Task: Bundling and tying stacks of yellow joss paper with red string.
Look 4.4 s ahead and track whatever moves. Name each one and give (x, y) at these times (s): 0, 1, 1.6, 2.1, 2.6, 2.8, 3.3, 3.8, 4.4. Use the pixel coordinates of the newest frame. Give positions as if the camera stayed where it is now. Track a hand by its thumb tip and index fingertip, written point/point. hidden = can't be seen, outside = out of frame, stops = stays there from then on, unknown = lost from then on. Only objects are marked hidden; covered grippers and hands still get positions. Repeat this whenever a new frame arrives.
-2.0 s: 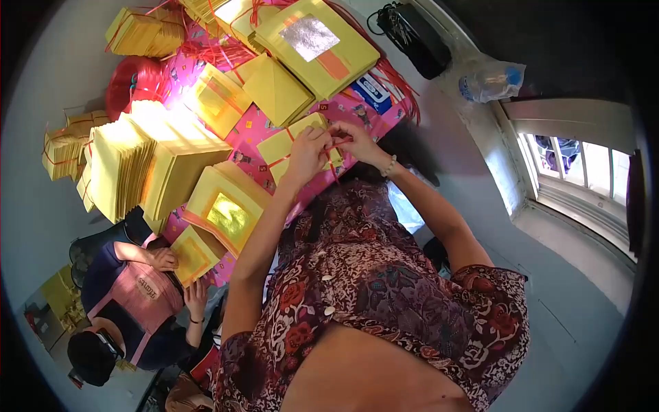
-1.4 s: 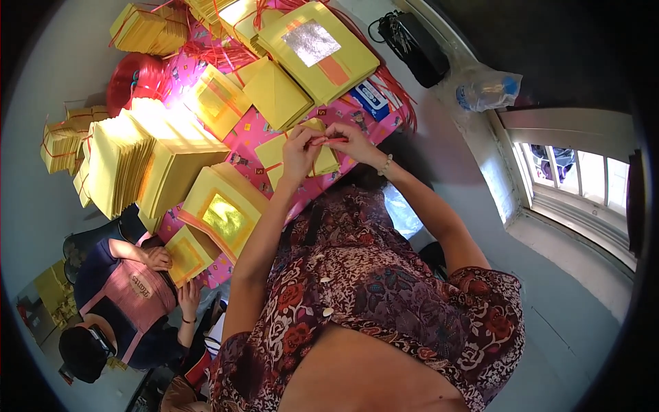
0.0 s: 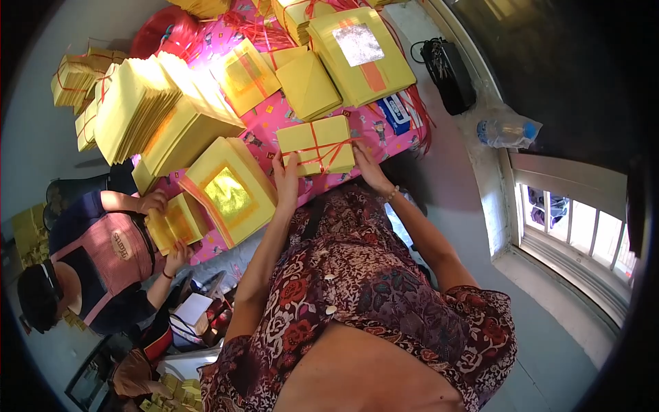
yellow joss paper bundle tied with red string: (316, 146) (321, 162) stops
left hand: (292, 153)/(282, 149) (292, 145)/(289, 145) (290, 145)/(283, 145) (294, 153)/(274, 147) (306, 161)/(287, 151) (306, 164)/(291, 154) (308, 163)/(295, 154) (300, 153)/(281, 145) (305, 150)/(288, 143)
right hand: (355, 150)/(350, 142) (333, 146)/(345, 131) (340, 132)/(342, 133) (362, 138)/(354, 133) (346, 154)/(347, 144) (343, 158)/(347, 150) (339, 161)/(353, 156) (337, 140)/(345, 131) (335, 145)/(343, 134)

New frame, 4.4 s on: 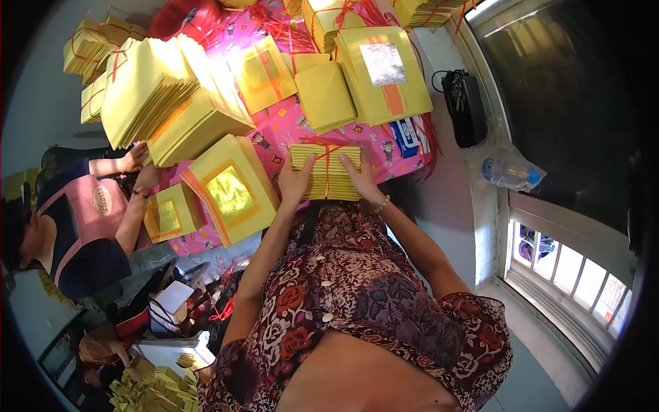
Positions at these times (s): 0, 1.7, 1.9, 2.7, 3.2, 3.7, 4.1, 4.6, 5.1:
left hand: (312, 158)/(296, 147) (305, 160)/(293, 147) (307, 158)/(292, 147) (274, 138)/(294, 148) (287, 149)/(294, 148) (303, 165)/(293, 154) (311, 166)/(291, 158) (309, 166)/(294, 157) (308, 170)/(302, 162)
right hand: (342, 157)/(351, 147) (355, 166)/(358, 154) (357, 162)/(360, 151) (365, 138)/(344, 145) (360, 154)/(359, 142) (355, 172)/(363, 147) (352, 166)/(363, 148) stops

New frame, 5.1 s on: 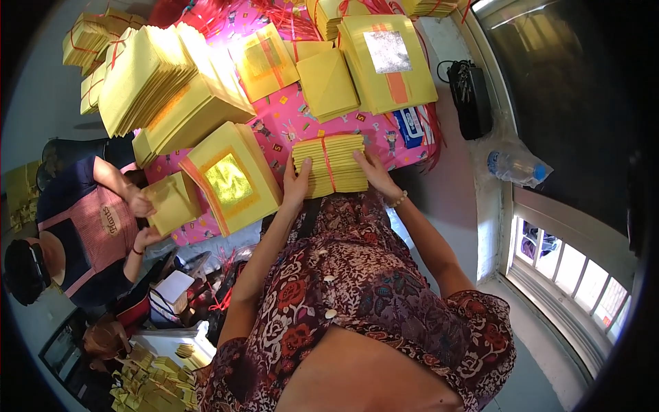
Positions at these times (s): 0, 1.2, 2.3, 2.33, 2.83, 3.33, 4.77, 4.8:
left hand: (309, 159)/(303, 151) (311, 155)/(293, 145) (304, 150)/(292, 144) (304, 151)/(292, 145) (312, 147)/(297, 143) (329, 145)/(296, 124) (340, 164)/(345, 141) (340, 164)/(345, 141)
right hand: (354, 153)/(350, 148) (351, 148)/(352, 141) (348, 141)/(356, 133) (348, 142)/(356, 134) (349, 141)/(351, 135) (350, 136)/(349, 131) (359, 140)/(354, 133) (358, 140)/(353, 133)

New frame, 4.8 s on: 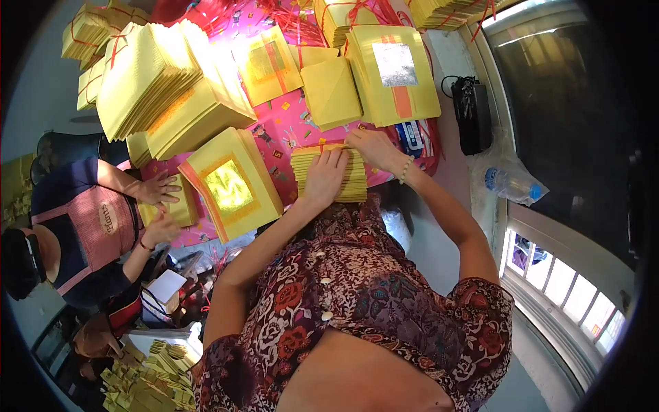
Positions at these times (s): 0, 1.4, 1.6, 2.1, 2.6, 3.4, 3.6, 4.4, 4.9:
left hand: (340, 173)/(346, 150) (314, 154)/(300, 147) (314, 155)/(302, 148) (319, 157)/(293, 146) (294, 149)/(290, 144) (317, 164)/(298, 149) (318, 175)/(296, 156) (317, 180)/(299, 162) (308, 159)/(291, 150)
right hand: (358, 149)/(354, 143) (354, 153)/(355, 146) (354, 155)/(356, 145) (358, 151)/(352, 145) (366, 147)/(348, 150) (376, 156)/(355, 155) (363, 171)/(351, 167) (346, 182)/(348, 166) (348, 166)/(350, 150)

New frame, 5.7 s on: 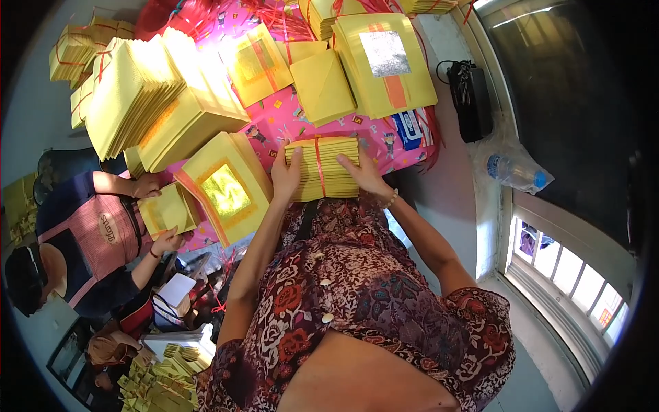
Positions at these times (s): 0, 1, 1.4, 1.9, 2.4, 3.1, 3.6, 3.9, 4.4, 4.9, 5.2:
yellow joss paper bundle tied with red string: (322, 168) (322, 169) (324, 170) (329, 168) (323, 170) (324, 163) (321, 161) (322, 145) (321, 78) (66, 162) (23, 137)
left hand: (299, 149)/(287, 141) (351, 170)/(352, 147) (352, 170)/(353, 147) (321, 154)/(309, 133) (278, 145)/(299, 148) (282, 147)/(299, 150) (278, 145)/(306, 147) (269, 151)/(297, 145) (318, 179)/(242, 116) (100, 222)/(85, 171) (25, 189)/(43, 145)
right hand: (341, 157)/(351, 138) (354, 139)/(356, 138) (356, 138)/(359, 137) (366, 143)/(362, 137) (358, 148)/(344, 149) (349, 159)/(346, 152) (352, 184)/(355, 147) (369, 185)/(372, 122) (380, 97)/(389, 62) (188, 89)/outside (242, 177)/(231, 163)

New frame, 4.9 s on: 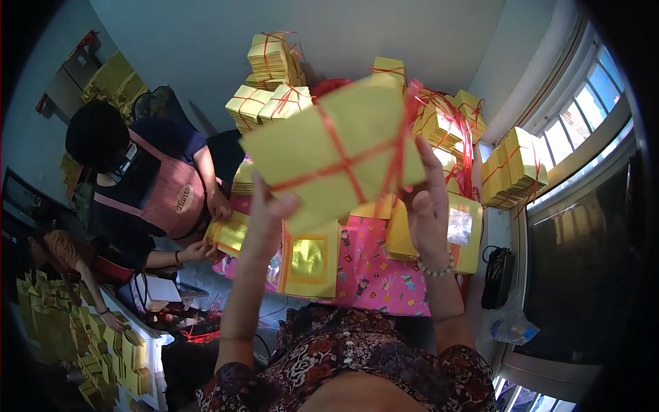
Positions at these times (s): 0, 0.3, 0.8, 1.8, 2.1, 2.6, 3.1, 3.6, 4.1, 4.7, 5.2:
yellow joss paper bundle tied with red string: (335, 152) (251, 75) (277, 84) stops
left hand: (295, 195)/(279, 156) (210, 97)/(238, 96) (258, 82)/(270, 88) (258, 184)/(253, 174) (302, 265)/(301, 253) (380, 261)/(372, 244) (398, 239)/(393, 240) (394, 240)/(392, 240) (384, 233)/(387, 237) stops
right hand: (414, 192)/(421, 145) (342, 253)/(342, 240) (331, 293)/(330, 281) (337, 288)/(340, 274) (389, 260)/(400, 247) (406, 250)/(414, 240) (406, 250)/(413, 240) (404, 249)/(415, 238) (391, 245)/(408, 245) (388, 245)/(411, 241) (389, 244)/(411, 239)

